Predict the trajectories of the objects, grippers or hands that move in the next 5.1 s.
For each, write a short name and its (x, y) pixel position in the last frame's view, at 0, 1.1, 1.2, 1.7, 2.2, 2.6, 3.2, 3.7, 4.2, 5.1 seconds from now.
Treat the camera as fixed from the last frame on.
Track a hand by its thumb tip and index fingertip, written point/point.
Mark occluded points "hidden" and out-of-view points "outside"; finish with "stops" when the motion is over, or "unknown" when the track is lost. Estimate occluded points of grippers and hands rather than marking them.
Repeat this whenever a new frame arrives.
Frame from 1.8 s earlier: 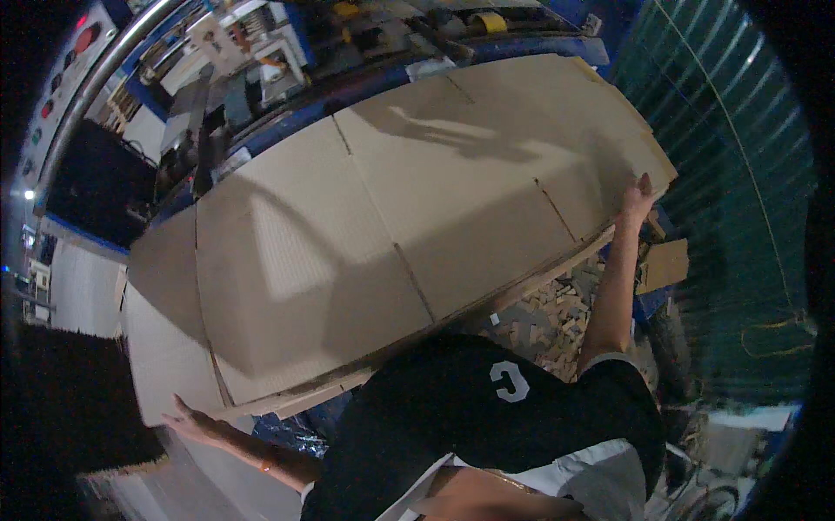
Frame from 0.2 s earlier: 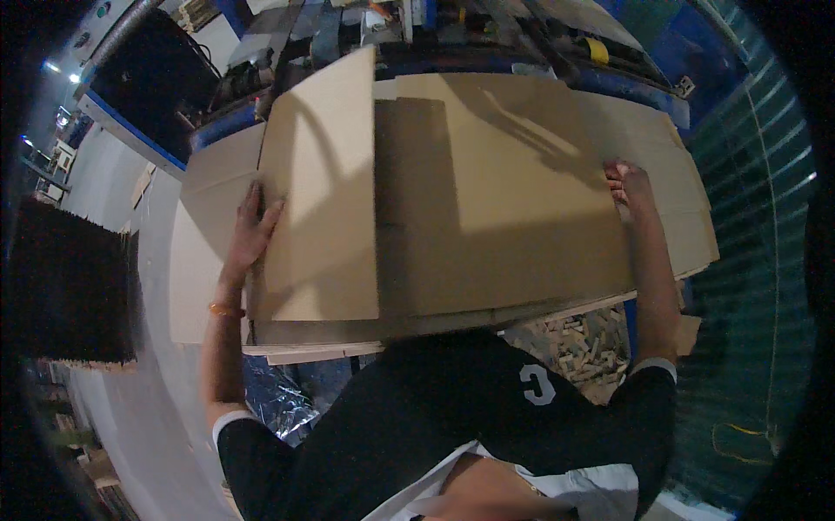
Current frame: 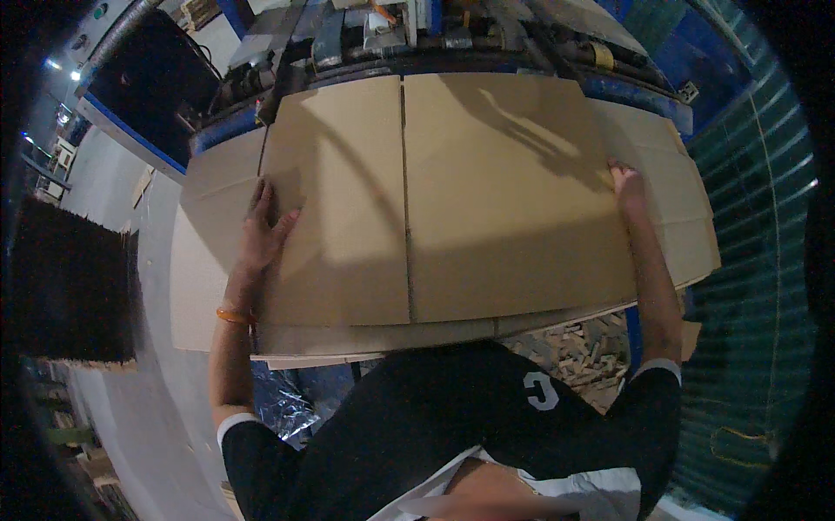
brown cardboard box blank: (437, 198) (426, 137) (426, 114) (460, 30) hidden hidden hidden hidden hidden hidden
brown cardboard box blank: (672, 202) (672, 202) (672, 202) (672, 202) (443, 199) (440, 216) (445, 210) (431, 128) (445, 35) hidden
brown cardboard box blank: hidden hidden hidden hidden hidden hidden (224, 247) (224, 247) (224, 247) (327, 239)
left hand: (290, 212)/(268, 184) (295, 213)/(306, 181) (302, 196)/(313, 167) (160, 303)/(155, 285) (133, 312)/(111, 316) (163, 312)/(158, 298) (334, 317)/(350, 280) (321, 198)/(334, 159) (242, 218)/(209, 196) (394, 335)/(387, 295)
right hand: (611, 165)/(613, 168) (538, 237)/(536, 186) (536, 206)/(538, 162) (668, 242)/(687, 251) (689, 242)/(696, 244) (721, 250)/(729, 236) (537, 312)/(528, 297) (512, 202)/(512, 157) (577, 166)/(585, 152) outside

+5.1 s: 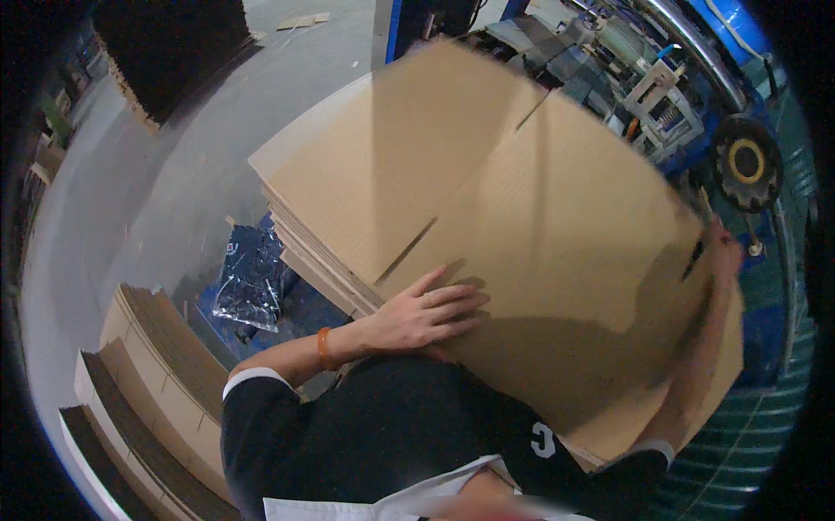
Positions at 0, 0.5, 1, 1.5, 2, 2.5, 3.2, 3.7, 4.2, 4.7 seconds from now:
brown cardboard box blank: (535, 254) (709, 351) (559, 340) (543, 313) (553, 288) (615, 216) hidden hidden hidden hidden
brown cardboard box blank: hidden (525, 281) (525, 281) (525, 281) (525, 281) (525, 281) (599, 326) (610, 341) (557, 309) (584, 261)
left hand: (450, 349)/(483, 318) (305, 202)/(364, 133) (259, 122)/(269, 112) (352, 248)/(376, 219) (413, 267)/(458, 260) (514, 166)/(540, 141) (275, 129)/(238, 112) (263, 108)/(257, 93) (397, 295)/(434, 286) (457, 232)/(501, 229)
right hand: (715, 223)/(721, 221) (651, 451)/(674, 446) outside/(633, 506) (515, 451)/(526, 433) (527, 412)/(553, 380) (600, 296)/(622, 279) (637, 458)/(641, 460) (656, 478)/(665, 478) (521, 432)/(530, 417) (563, 379)/(593, 343)

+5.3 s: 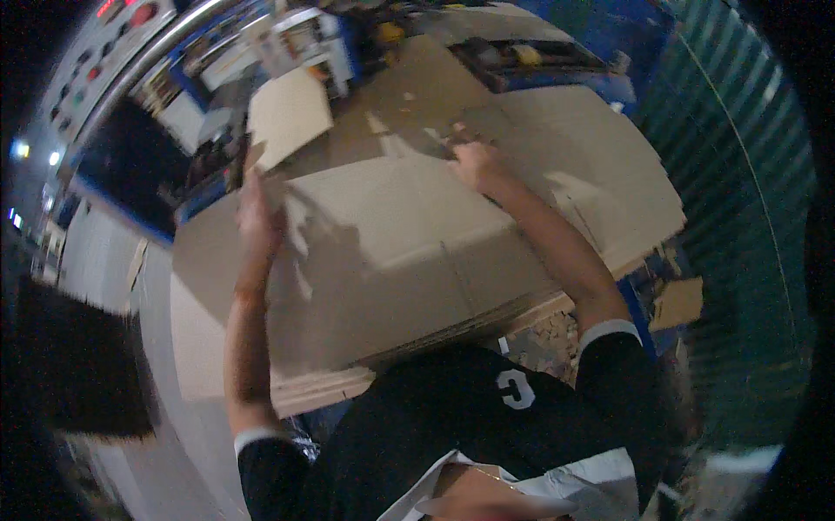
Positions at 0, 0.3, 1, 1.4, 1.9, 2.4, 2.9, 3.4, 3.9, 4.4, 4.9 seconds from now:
brown cardboard box blank: (365, 111) (371, 65) hidden hidden hidden hidden hidden hidden hidden hidden hidden
brown cardboard box blank: (417, 234) (417, 234) (398, 241) (405, 248) (384, 192) (371, 104) hidden hidden hidden hidden hidden
brown cardboard box blank: hidden hidden hidden (607, 181) (607, 181) (607, 181) (418, 227) (411, 247) (398, 239) (377, 184) (366, 134)
left hand: (274, 210)/(253, 177) (185, 357)/(170, 360) (170, 370)/(167, 364) (309, 369)/(313, 345) (302, 299)/(306, 264) (269, 227)/(242, 196) (197, 370)/(183, 384) (196, 381)/(195, 368) (320, 350)/(328, 316) (274, 285)/(272, 244) (288, 212)/(283, 179)
right hand: (455, 171)/(455, 147) (620, 208)/(644, 202) (680, 202)/(688, 187) (531, 326)/(522, 321) (508, 244)/(495, 220) (505, 167)/(504, 143) (665, 211)/(671, 206) (688, 224)/(696, 211) (516, 310)/(502, 297) (471, 267)/(452, 236) (450, 171)/(445, 149)

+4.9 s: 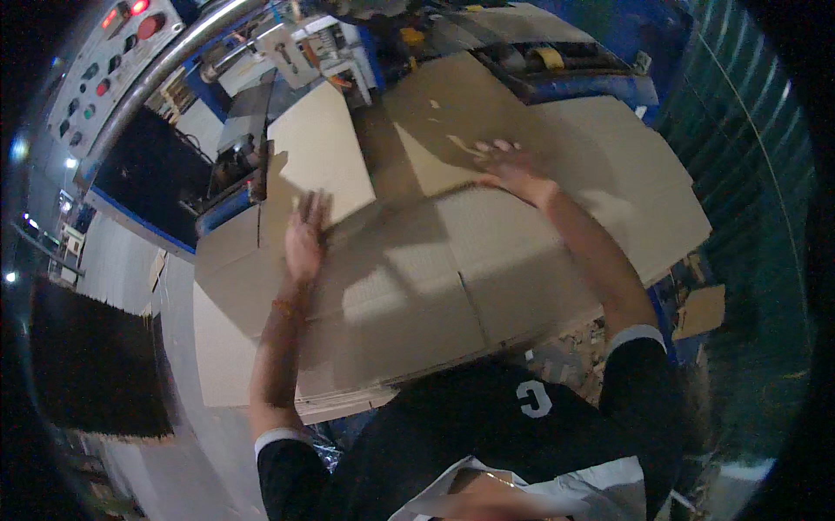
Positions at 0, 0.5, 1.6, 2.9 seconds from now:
brown cardboard box blank: (391, 143) (409, 69) hidden hidden
brown cardboard box blank: (437, 254) (437, 254) (438, 250) (396, 72)
left hand: (314, 225)/(309, 191) (216, 373)/(206, 387) (342, 370)/(351, 339) (224, 375)/(214, 384)
right hand: (478, 182)/(472, 159) (653, 226)/(678, 222) (539, 332)/(521, 321) (651, 234)/(679, 228)

